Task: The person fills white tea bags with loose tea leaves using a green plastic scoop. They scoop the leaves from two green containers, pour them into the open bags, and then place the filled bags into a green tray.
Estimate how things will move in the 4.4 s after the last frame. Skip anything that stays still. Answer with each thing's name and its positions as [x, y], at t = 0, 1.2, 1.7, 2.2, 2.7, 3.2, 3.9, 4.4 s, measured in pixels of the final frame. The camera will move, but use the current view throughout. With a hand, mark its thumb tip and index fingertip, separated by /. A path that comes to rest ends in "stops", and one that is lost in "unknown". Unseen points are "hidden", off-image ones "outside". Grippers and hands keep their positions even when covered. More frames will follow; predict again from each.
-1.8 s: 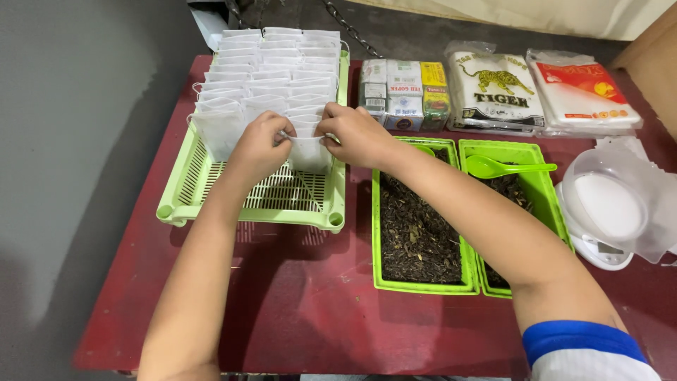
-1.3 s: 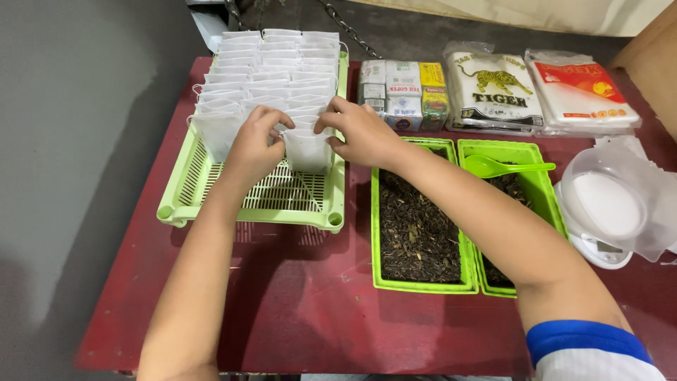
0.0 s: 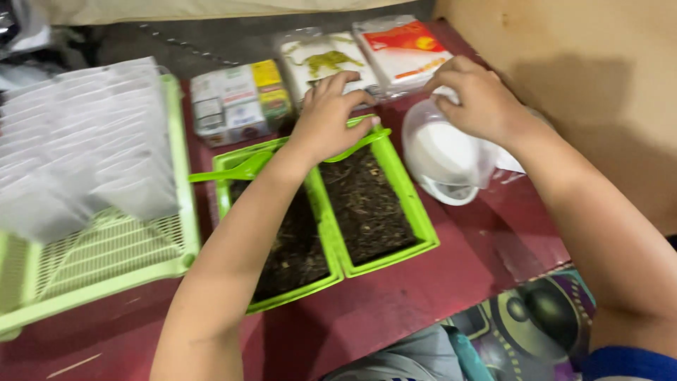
white drawstring tea bag: hidden [491, 94] [336, 160] [297, 184] [286, 196] [293, 209] [295, 193] [300, 196]
left hand: [376, 122]/[374, 106] [480, 119]/[483, 73] [326, 149]/[318, 149] [286, 181]/[291, 176] [277, 188]/[278, 186] [289, 207]/[280, 202] [285, 203]/[286, 197] [280, 197]/[298, 178]
right hand: [438, 100]/[426, 91] [508, 98]/[505, 95] [354, 152]/[346, 140] [310, 166]/[302, 168] [311, 186]/[307, 187] [316, 195]/[308, 194] [304, 197]/[307, 189] [310, 195]/[312, 189]

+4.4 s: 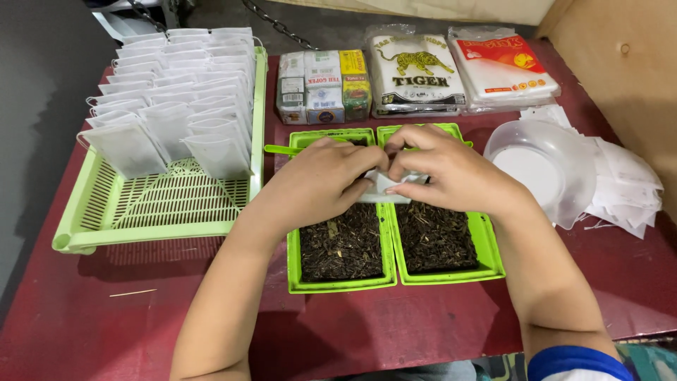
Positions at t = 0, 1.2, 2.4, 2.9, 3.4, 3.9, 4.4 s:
white drawstring tea bag: [383, 187] [375, 180] [382, 167] [381, 162] [382, 154] [378, 159] [380, 166]
left hand: [364, 184]/[387, 168] [361, 185]/[362, 177] [362, 178]/[374, 169] [373, 186]/[384, 106] [367, 182]/[382, 120] [357, 181]/[376, 133] [359, 187]/[379, 140]
right hand: [393, 189]/[396, 182] [394, 185]/[396, 183] [402, 181]/[402, 178] [413, 164]/[409, 160] [412, 157]/[416, 157] [413, 167]/[410, 165] [412, 169]/[411, 168]

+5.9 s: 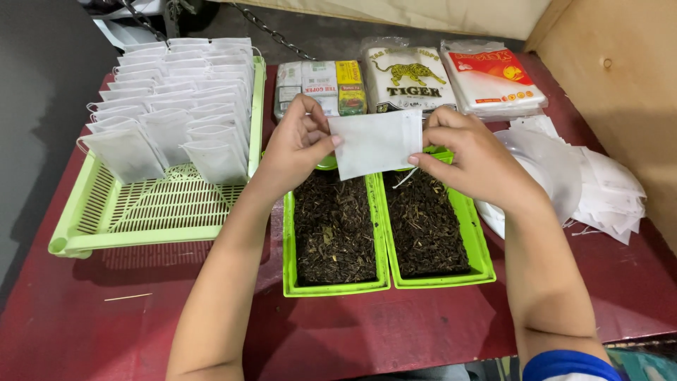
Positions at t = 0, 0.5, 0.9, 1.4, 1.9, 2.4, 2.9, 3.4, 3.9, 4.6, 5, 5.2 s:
white drawstring tea bag: [376, 143] [380, 133] [383, 136] [384, 132] [384, 133] [383, 132] [379, 131] [378, 129] [372, 128] [370, 127] [365, 133] [375, 139]
left hand: [335, 141]/[321, 120] [342, 146]/[351, 120] [343, 152]/[356, 121] [343, 147]/[346, 114] [343, 144]/[346, 114] [341, 142]/[349, 115] [339, 141]/[344, 113] [339, 147]/[337, 103] [333, 141]/[327, 94] [330, 134]/[327, 98] [346, 138]/[345, 96] [385, 196]/[392, 117]
right hand: [418, 159]/[423, 159] [422, 149]/[423, 151] [427, 147]/[418, 137] [428, 138]/[420, 129] [429, 133]/[419, 125] [420, 149]/[411, 110] [420, 151]/[409, 103] [419, 153]/[407, 109] [419, 165]/[407, 110] [416, 168]/[405, 114] [414, 181]/[398, 127] [411, 205]/[386, 141]

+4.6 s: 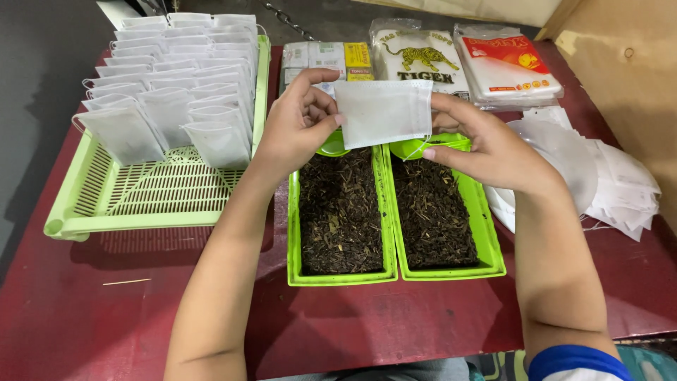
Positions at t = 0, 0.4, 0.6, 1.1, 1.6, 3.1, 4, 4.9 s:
white drawstring tea bag: [383, 112] [378, 117] [388, 125] [375, 135] [338, 144] [337, 142] [326, 137] [329, 139]
green plastic scoop: [414, 147] [414, 147] [414, 147] [414, 147] [414, 147] [421, 144] [371, 153] [365, 163]
left hand: [341, 119]/[339, 79] [358, 122]/[359, 77] [396, 185]/[408, 101] [389, 166]/[391, 106] [360, 156]/[340, 124] [360, 150]/[347, 123] [343, 142]/[330, 116] [349, 145]/[336, 117]
right hand: [429, 157]/[421, 99] [427, 170]/[412, 112] [423, 195]/[399, 127] [421, 210]/[400, 122] [419, 154]/[399, 109] [437, 132]/[428, 125] [390, 153]/[381, 147] [384, 153]/[371, 153]

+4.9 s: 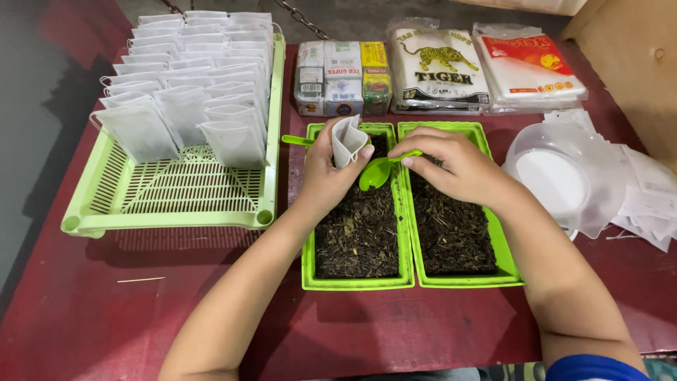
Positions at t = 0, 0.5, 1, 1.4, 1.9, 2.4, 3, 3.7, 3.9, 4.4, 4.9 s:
white drawstring tea bag: [347, 142] [339, 138] [346, 139] [347, 140] [336, 132] [352, 141] [359, 149] [358, 153] [358, 154] [361, 154] [331, 133]
green plastic scoop: [385, 167] [373, 159] [379, 179] [385, 179] [402, 148] [419, 122] [420, 118] [411, 123] [409, 126] [398, 138] [400, 185]
left hand: [368, 148]/[355, 119] [358, 142]/[345, 116] [365, 148]/[353, 118] [368, 147]/[355, 119] [355, 142]/[346, 116] [370, 159]/[361, 121] [375, 160]/[368, 127] [375, 162]/[372, 129] [377, 162]/[370, 129] [378, 163]/[374, 126] [351, 137]/[338, 115]
right hand: [404, 158]/[391, 157] [399, 160]/[384, 155] [403, 159]/[387, 161] [403, 153]/[392, 154] [437, 110]/[423, 114] [479, 90]/[457, 95] [479, 93]/[462, 92] [454, 122]/[450, 107] [451, 128]/[448, 113] [426, 162]/[415, 155] [433, 167]/[418, 163]

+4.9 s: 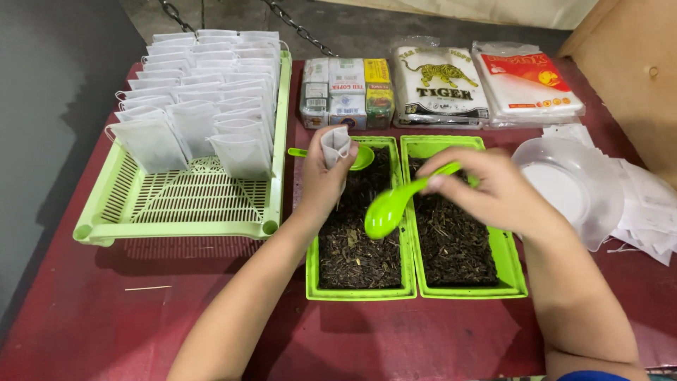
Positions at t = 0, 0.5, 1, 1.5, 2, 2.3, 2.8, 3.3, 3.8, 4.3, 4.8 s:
white drawstring tea bag: [335, 147] [324, 144] [329, 146] [333, 147] [337, 149] [338, 149] [337, 149] [341, 150] [343, 152] [354, 159] [364, 177]
green plastic scoop: [402, 198] [383, 179] [379, 175] [377, 194] [383, 190] [385, 191] [384, 194] [386, 193] [401, 194] [423, 153] [419, 156]
left hand: [354, 151]/[343, 129] [344, 143]/[334, 123] [349, 147]/[338, 128] [353, 149]/[343, 128] [357, 153]/[346, 131] [358, 153]/[347, 131] [358, 152]/[347, 130] [363, 157]/[352, 132] [363, 158]/[355, 132] [373, 170]/[371, 145] [388, 187]/[385, 150]
right hand: [434, 181]/[419, 177] [412, 170]/[401, 159] [406, 169]/[394, 158] [403, 181]/[390, 179] [416, 174]/[403, 171] [414, 173]/[404, 169] [410, 173]/[402, 171] [416, 176]/[407, 173] [433, 161]/[422, 165] [464, 136]/[463, 128] [460, 145]/[456, 130]

